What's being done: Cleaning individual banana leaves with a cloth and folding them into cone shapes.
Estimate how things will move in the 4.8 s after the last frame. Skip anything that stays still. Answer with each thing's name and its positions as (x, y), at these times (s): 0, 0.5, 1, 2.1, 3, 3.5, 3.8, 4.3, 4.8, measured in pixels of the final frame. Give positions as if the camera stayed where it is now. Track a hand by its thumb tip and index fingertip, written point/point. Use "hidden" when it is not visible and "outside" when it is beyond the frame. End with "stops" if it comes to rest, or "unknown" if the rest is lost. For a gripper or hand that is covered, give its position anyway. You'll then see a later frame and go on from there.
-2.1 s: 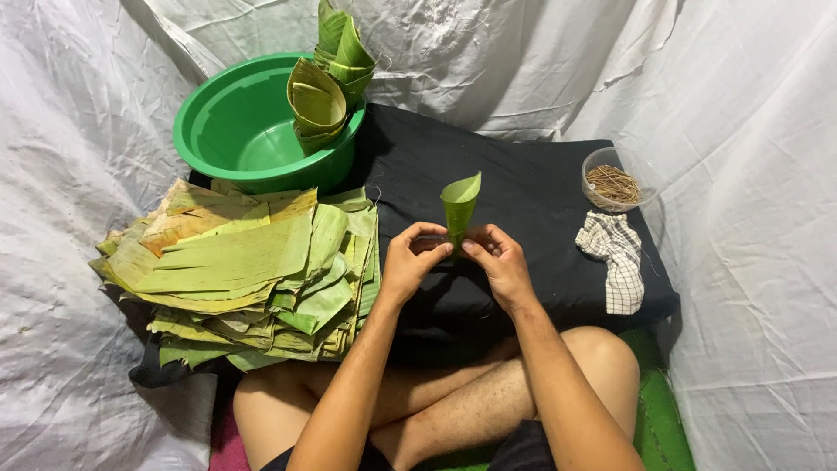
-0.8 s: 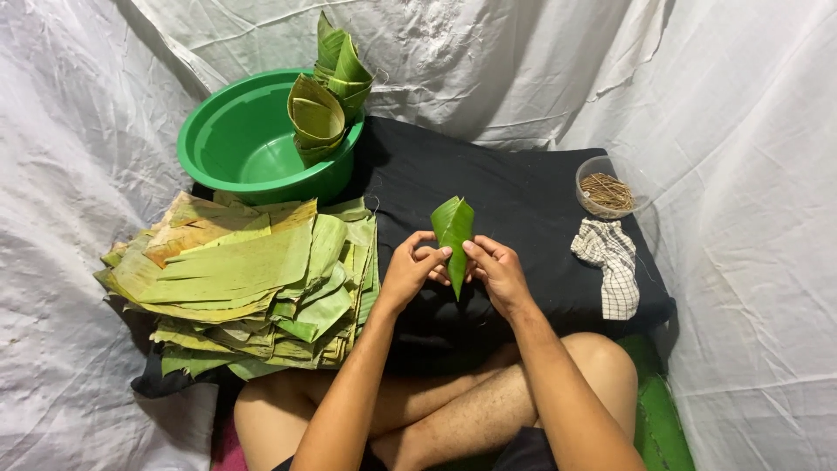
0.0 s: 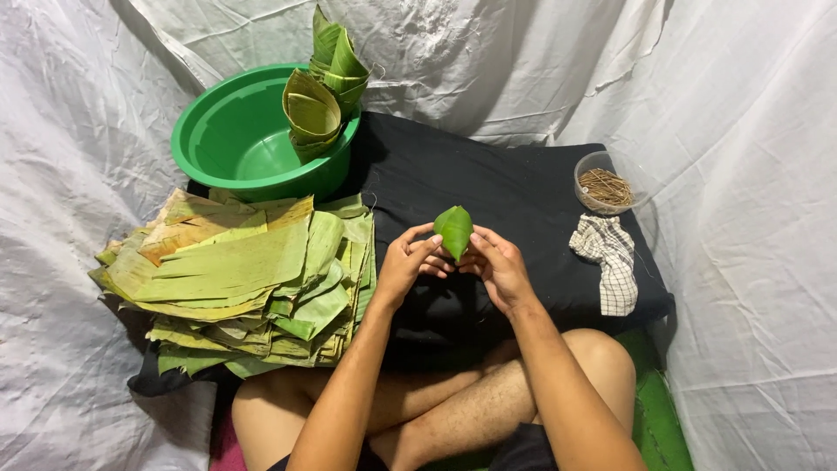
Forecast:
rolled banana leaf cone: (454, 230) (454, 232) (452, 238) (452, 244) (446, 229) (369, 191) (312, 107) (292, 58) (301, 91)
left hand: (440, 238)/(436, 226) (438, 233)/(439, 239) (445, 244)/(434, 225) (453, 257)/(444, 231) (445, 248)/(434, 223) (378, 217)/(360, 190) (331, 139)/(311, 112) (292, 96)/(271, 53) (295, 122)/(278, 92)
right hand: (474, 236)/(464, 226) (478, 231)/(465, 235) (473, 236)/(467, 222) (454, 253)/(458, 229) (447, 248)/(450, 228) (363, 217)/(370, 197) (324, 143)/(320, 118) (306, 91)/(304, 76) (325, 125)/(331, 111)

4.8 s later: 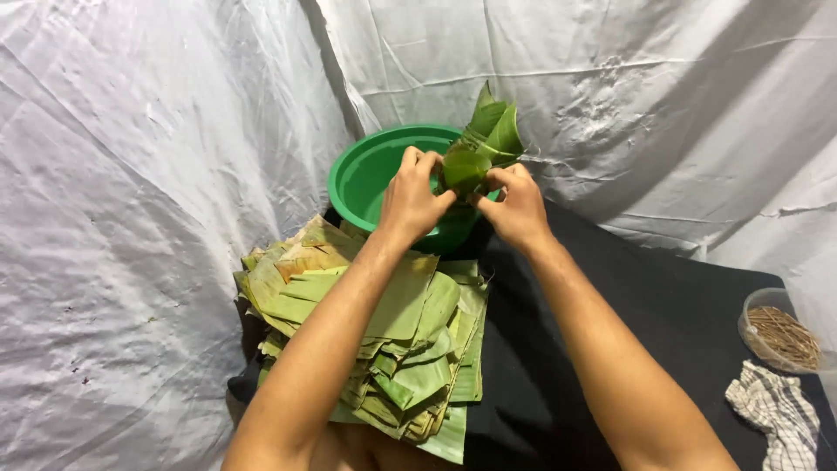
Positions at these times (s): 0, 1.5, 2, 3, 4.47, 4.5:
bunch of banana leaf sheets: (340, 294) (340, 294) (340, 294) (311, 266) (305, 264) (304, 264)
left hand: (448, 195)/(441, 166) (428, 230)/(421, 204) (399, 335)/(389, 299) (310, 294)/(306, 316) (288, 295)/(293, 315) (289, 296)/(293, 313)
right hand: (472, 200)/(481, 189) (469, 245)/(475, 220) (459, 287)/(465, 289) (432, 286)/(436, 285) (432, 298)/(439, 289) (432, 290)/(438, 279)

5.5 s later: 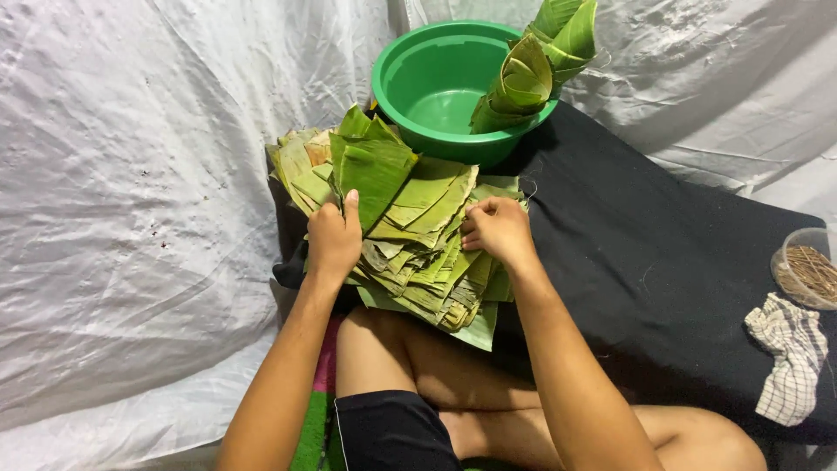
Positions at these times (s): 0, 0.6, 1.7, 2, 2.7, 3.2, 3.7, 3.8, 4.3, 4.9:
rectangular banana leaf piece: hidden hidden (465, 219) (480, 212) (411, 219) (447, 213) (529, 173) (517, 166) (382, 161) (394, 209)
bunch of banana leaf sheets: (364, 170) (380, 200) (351, 172) (345, 168) (363, 162) (371, 197) (384, 220) stops
left hand: (351, 193)/(346, 227) (396, 251)/(396, 204) (335, 189)/(323, 204) (325, 191)/(316, 201) (355, 214)/(337, 192) (387, 230)/(384, 209) (462, 291)/(425, 235) (453, 263)/(417, 222) (363, 172)/(315, 174) (358, 193)/(357, 202)
right hand: (470, 211)/(468, 216) (448, 198)/(450, 196) (489, 207)/(489, 196) (513, 192)/(507, 184) (434, 205)/(431, 197) (472, 193)/(466, 191) (585, 144)/(576, 142) (571, 139)/(560, 135) (430, 147)/(418, 135) (439, 204)/(427, 191)

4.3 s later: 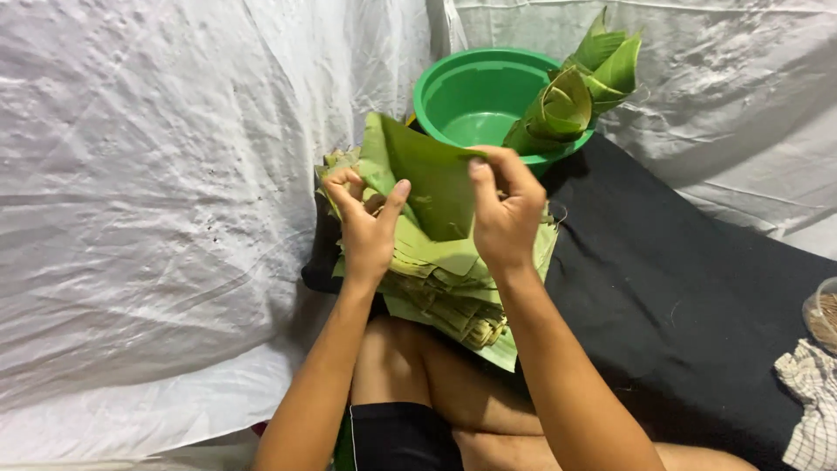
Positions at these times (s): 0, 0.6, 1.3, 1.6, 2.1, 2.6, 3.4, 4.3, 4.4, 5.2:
rectangular banana leaf piece: (425, 174) (426, 219) (451, 222) (502, 220) (748, 272) (778, 322) (740, 331) (709, 322) stops
white checkered cloth: (812, 399) (812, 399) (812, 399) (812, 399) (812, 399) (812, 399) (812, 399) (805, 388) (806, 386) (611, 266)
left hand: (405, 182)/(360, 181) (393, 202)/(390, 210) (403, 255)/(407, 210) (435, 251)/(439, 190) (588, 288)/(622, 225) (616, 327)/(654, 273) (634, 341)/(616, 292) (616, 316)/(611, 292) (611, 326)/(611, 290) (593, 331)/(590, 293)
right hand: (474, 165)/(463, 153) (470, 219)/(460, 206) (493, 257)/(489, 207) (530, 264)/(542, 203) (720, 321)/(756, 262) (747, 368)/(780, 315) (726, 378)/(726, 339) (808, 419)/(825, 387) (827, 422)/(828, 390) (627, 290)/(620, 262)

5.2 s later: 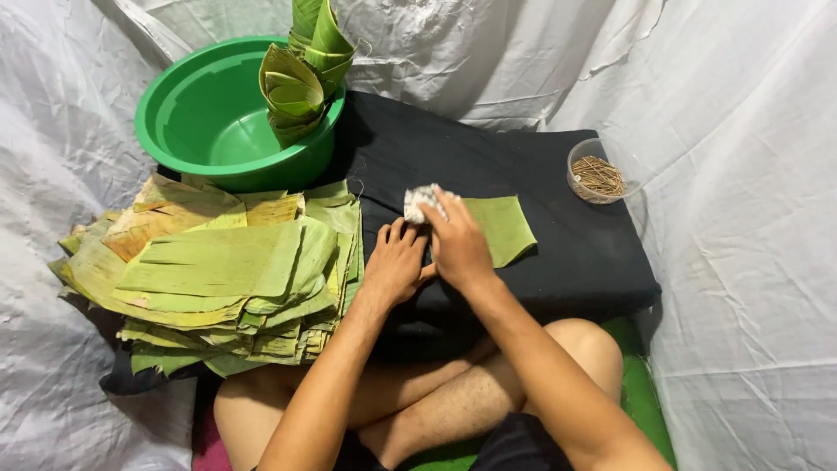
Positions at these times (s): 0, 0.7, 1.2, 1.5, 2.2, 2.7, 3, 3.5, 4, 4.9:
white checkered cloth: (425, 205) (493, 204) (512, 202) (513, 198) (433, 215) (487, 210) (512, 211) (514, 180) (433, 232) (523, 234)
left hand: (436, 269)/(421, 236) (441, 266)/(424, 222) (443, 268)/(425, 222) (444, 268)/(425, 222) (434, 270)/(418, 235) (442, 270)/(421, 221) (443, 270)/(422, 222) (443, 273)/(423, 222) (430, 277)/(414, 234) (449, 270)/(427, 220)
right hand: (438, 224)/(420, 203) (501, 231)/(486, 209) (521, 228)/(507, 205) (522, 222)/(511, 199) (438, 252)/(427, 217) (501, 239)/(483, 217) (525, 242)/(507, 217) (534, 222)/(511, 188) (447, 265)/(430, 236) (539, 262)/(520, 237)

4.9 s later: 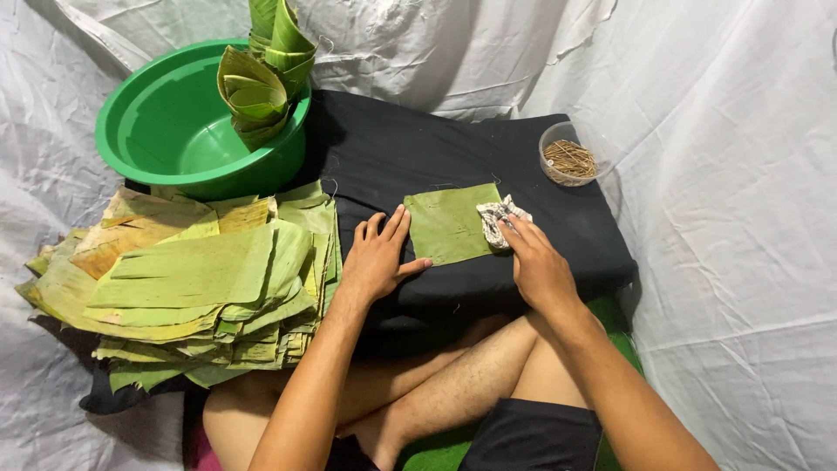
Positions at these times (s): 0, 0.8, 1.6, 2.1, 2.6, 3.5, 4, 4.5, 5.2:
rectangular banana leaf piece: (454, 224) (454, 224) (454, 224) (454, 224) (454, 224) (471, 230) (458, 240) (461, 233) (461, 233)
white checkered cloth: (501, 221) (418, 244) (519, 222) (584, 201) (597, 227) (597, 227) (597, 227) (573, 209) (419, 201)
left hand: (430, 263)/(406, 215) (408, 271)/(406, 214) (433, 267)/(409, 214) (434, 269)/(410, 215) (433, 277)/(430, 223) (410, 215)/(410, 215) (406, 234)/(403, 206) (407, 257)/(397, 221) (403, 259)/(393, 224)
right hand: (518, 248)/(498, 224) (438, 266)/(411, 246) (534, 251)/(512, 230) (580, 229)/(576, 203) (535, 237)/(526, 206) (513, 192)/(509, 182) (493, 208)/(496, 185) (566, 238)/(563, 213) (438, 223)/(412, 201)

